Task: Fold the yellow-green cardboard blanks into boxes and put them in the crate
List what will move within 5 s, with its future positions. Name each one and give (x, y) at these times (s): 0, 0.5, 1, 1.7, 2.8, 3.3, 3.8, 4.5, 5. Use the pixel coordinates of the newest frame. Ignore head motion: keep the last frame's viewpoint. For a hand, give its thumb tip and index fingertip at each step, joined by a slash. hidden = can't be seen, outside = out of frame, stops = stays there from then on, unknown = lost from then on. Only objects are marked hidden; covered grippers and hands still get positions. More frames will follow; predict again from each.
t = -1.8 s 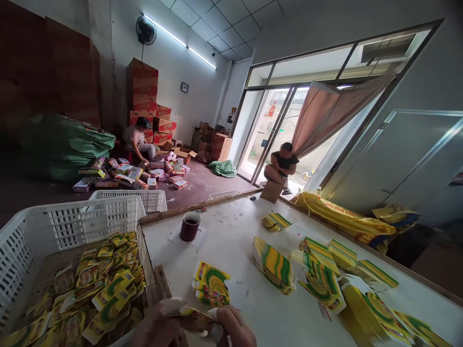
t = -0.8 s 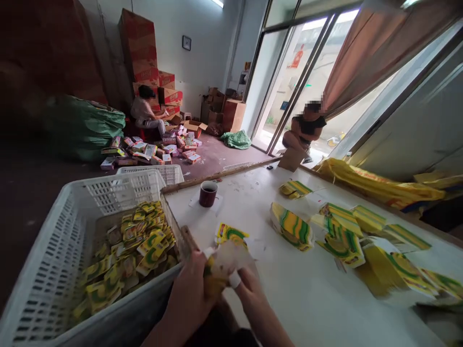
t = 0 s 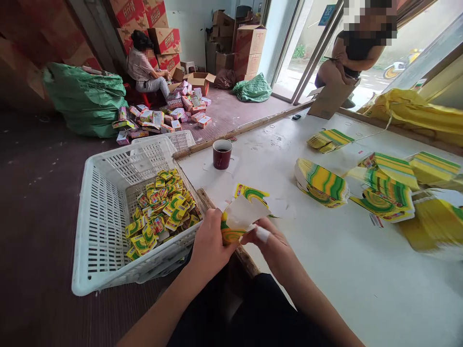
yellow-green cardboard box blank: (237, 224) (235, 229) (231, 230) (238, 243) (230, 227) hidden hidden hidden hidden
yellow-green cardboard box blank: (252, 196) (252, 196) (252, 196) (252, 196) (252, 196) (253, 199) (218, 220) (228, 226) (229, 233)
left hand: (235, 235)/(227, 208) (236, 239)/(229, 210) (237, 239)/(224, 207) (239, 255)/(238, 227) (224, 234)/(213, 214) (213, 227)/(206, 212) (197, 209)/(217, 204) (232, 229)/(220, 218) (227, 262)/(215, 206)
right hand: (250, 228)/(246, 232) (246, 234)/(249, 238) (247, 240)/(246, 235) (238, 238)/(233, 219) (241, 236)/(249, 205) (269, 212)/(261, 200) (223, 253)/(230, 229) (228, 247)/(235, 244) (246, 238)/(239, 243)

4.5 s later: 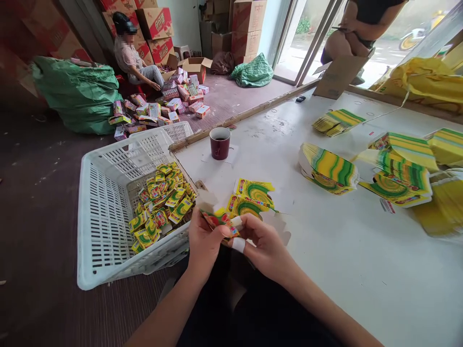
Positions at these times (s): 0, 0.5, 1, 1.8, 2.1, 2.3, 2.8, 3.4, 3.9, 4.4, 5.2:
yellow-green cardboard box blank: (219, 222) (221, 229) (242, 232) (237, 221) (229, 222) (236, 232) (234, 235) (229, 227) (230, 230) (230, 217) (228, 221)
left hand: (230, 222)/(217, 211) (225, 257)/(213, 199) (244, 249)/(235, 215) (231, 231)/(230, 204) (234, 232)/(221, 205) (235, 242)/(229, 221) (240, 248)/(236, 216) (231, 241)/(224, 217) (233, 241)/(226, 218) (220, 221)/(202, 209) (214, 221)/(206, 210)
right hand: (226, 241)/(234, 237) (246, 231)/(239, 236) (251, 219)/(241, 221) (249, 228)/(251, 232) (248, 226)/(243, 224) (240, 233)/(238, 227) (233, 244)/(220, 215) (244, 235)/(232, 226) (243, 239)/(234, 228) (246, 229)/(239, 218) (250, 227)/(254, 200)

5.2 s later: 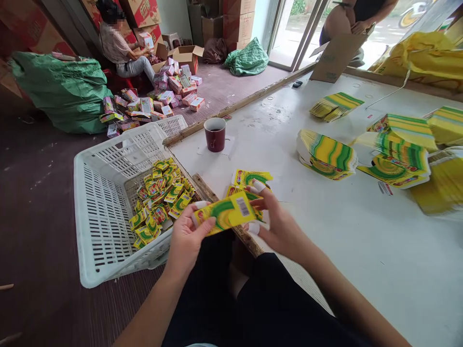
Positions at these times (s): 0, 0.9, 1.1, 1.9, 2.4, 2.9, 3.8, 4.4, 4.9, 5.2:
yellow-green cardboard box blank: (240, 192) (240, 192) (256, 181) (205, 214) (231, 208) (225, 208) (241, 230) (245, 222) (237, 222) (237, 225)
left hand: (212, 214)/(204, 204) (204, 214)/(198, 205) (210, 216)/(206, 209) (164, 201)/(210, 195) (223, 208)/(223, 200) (214, 209)/(213, 199) (245, 241)/(230, 209) (247, 239)/(234, 206) (248, 242)/(235, 212) (239, 237)/(232, 213)
right hand: (249, 217)/(251, 191) (281, 191)/(276, 177) (279, 198)/(268, 189) (217, 250)/(222, 220) (241, 232)/(244, 218) (252, 212)/(247, 218) (252, 211)/(262, 213) (259, 217)/(250, 219) (241, 231)/(225, 213) (250, 223)/(235, 201)

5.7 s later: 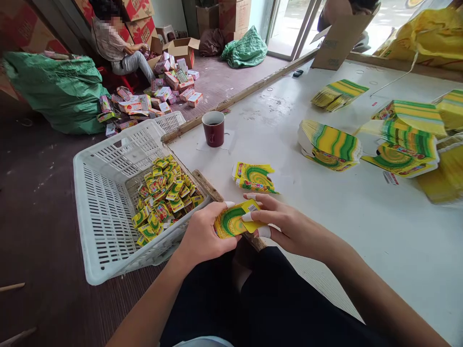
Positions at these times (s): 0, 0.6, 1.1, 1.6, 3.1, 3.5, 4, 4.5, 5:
yellow-green cardboard box blank: (237, 220) (235, 208) (240, 209) hidden hidden hidden hidden hidden hidden
yellow-green cardboard box blank: (255, 176) (255, 176) (255, 176) (254, 175) (237, 200) (238, 198) (237, 217) (250, 219) (245, 221)
left hand: (236, 235)/(237, 207) (226, 208)/(212, 195) (235, 211)/(227, 201) (163, 198)/(145, 189) (224, 202)/(226, 197) (226, 200)/(228, 201) (252, 235)/(233, 198) (255, 234)/(239, 203) (250, 229)/(234, 201)
right hand: (259, 222)/(245, 223) (253, 216)/(244, 207) (250, 219)/(249, 192) (275, 189)/(268, 176) (247, 214)/(258, 209) (243, 215)/(254, 215) (254, 224)/(244, 226) (261, 202)/(252, 208) (254, 219)/(244, 214)

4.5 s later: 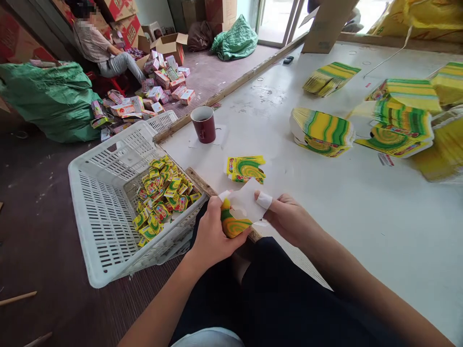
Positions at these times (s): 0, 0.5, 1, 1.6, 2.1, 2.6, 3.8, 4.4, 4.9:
yellow-green cardboard box blank: (239, 212) (235, 213) (235, 213) (229, 211) (233, 211) hidden hidden hidden hidden
yellow-green cardboard box blank: (246, 168) (246, 168) (246, 168) (246, 168) (246, 168) (247, 169) (194, 210) (221, 199) (226, 205)
left hand: (250, 227)/(232, 198) (245, 223)/(226, 197) (236, 221)/(229, 193) (234, 228)/(226, 201) (232, 223)/(226, 200) (198, 206)/(180, 189) (169, 202)/(203, 186) (209, 200)/(211, 192) (245, 219)/(224, 191)
right hand: (249, 195)/(244, 201) (243, 212)/(236, 208) (240, 215)/(221, 197) (243, 220)/(235, 214) (236, 220)/(237, 189) (265, 180)/(256, 168) (220, 243)/(223, 212) (246, 199)/(239, 206) (248, 208)/(241, 206)

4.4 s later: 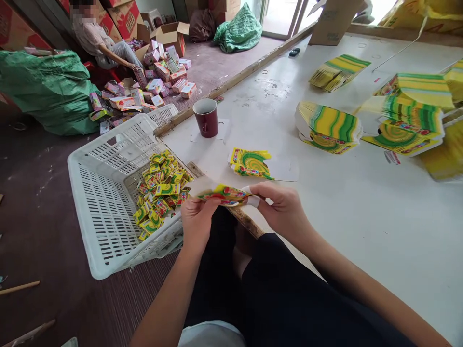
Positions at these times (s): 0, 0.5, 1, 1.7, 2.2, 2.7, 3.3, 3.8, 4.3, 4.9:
yellow-green cardboard box blank: (224, 194) (229, 199) (232, 211) (239, 217) (231, 207) (236, 207) hidden hidden hidden hidden
yellow-green cardboard box blank: (251, 163) (251, 163) (251, 163) (251, 163) (251, 163) (251, 163) (249, 160) (196, 207) (225, 195) (225, 199)
left hand: (212, 195)/(212, 187) (247, 215)/(226, 186) (249, 222)/(215, 182) (245, 227)/(238, 201) (237, 218)/(226, 196) (241, 219)/(229, 194) (216, 201)/(201, 185) (163, 188)/(199, 189) (214, 200)/(214, 187) (246, 209)/(222, 186)
right hand: (248, 194)/(242, 201) (252, 203)/(245, 201) (244, 197)/(247, 210) (231, 224)/(224, 195) (249, 211)/(230, 194) (243, 214)/(238, 192) (268, 176)/(263, 160) (221, 243)/(218, 209) unknown

